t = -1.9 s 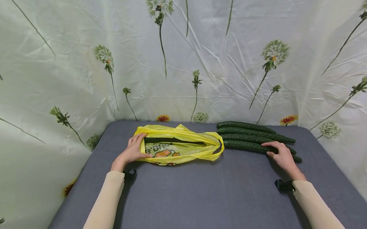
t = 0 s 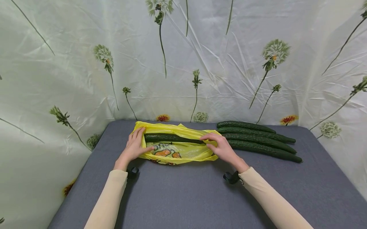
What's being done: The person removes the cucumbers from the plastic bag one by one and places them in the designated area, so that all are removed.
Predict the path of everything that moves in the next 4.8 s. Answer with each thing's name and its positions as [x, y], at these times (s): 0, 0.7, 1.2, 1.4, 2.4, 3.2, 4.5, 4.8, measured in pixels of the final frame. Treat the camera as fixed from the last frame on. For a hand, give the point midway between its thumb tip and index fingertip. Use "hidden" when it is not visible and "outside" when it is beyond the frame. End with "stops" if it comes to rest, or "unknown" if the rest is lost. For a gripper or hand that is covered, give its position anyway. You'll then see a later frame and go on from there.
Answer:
left hand: [147, 138] [147, 134] [147, 135] [146, 137] [143, 145] stops
right hand: [201, 143] [196, 141] [195, 143] [194, 143] [195, 150] [181, 148] [167, 143] [167, 143]

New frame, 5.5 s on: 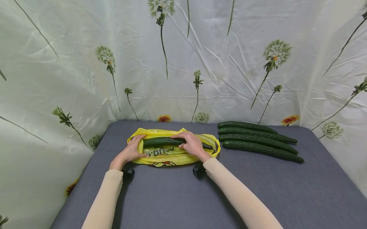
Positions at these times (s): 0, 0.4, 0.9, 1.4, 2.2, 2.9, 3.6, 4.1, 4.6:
long green cucumber: [174, 141] [178, 140] [176, 140] [173, 139] [182, 141] [197, 143] [213, 146] [220, 147] [226, 148]
right hand: [174, 142] [177, 140] [175, 140] [171, 139] [181, 142] [195, 144] [210, 147] [216, 148] [223, 149]

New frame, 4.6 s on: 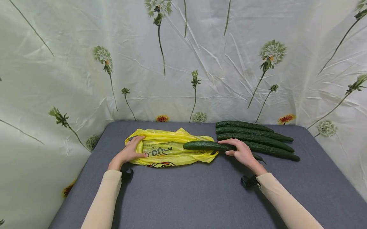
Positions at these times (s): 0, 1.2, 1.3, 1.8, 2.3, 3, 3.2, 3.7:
long green cucumber: [224, 147] [240, 150] [241, 150] [250, 150] [256, 151] [261, 152] [263, 153] [265, 154]
right hand: [221, 148] [238, 150] [239, 150] [247, 151] [252, 152] [257, 153] [259, 153] [261, 154]

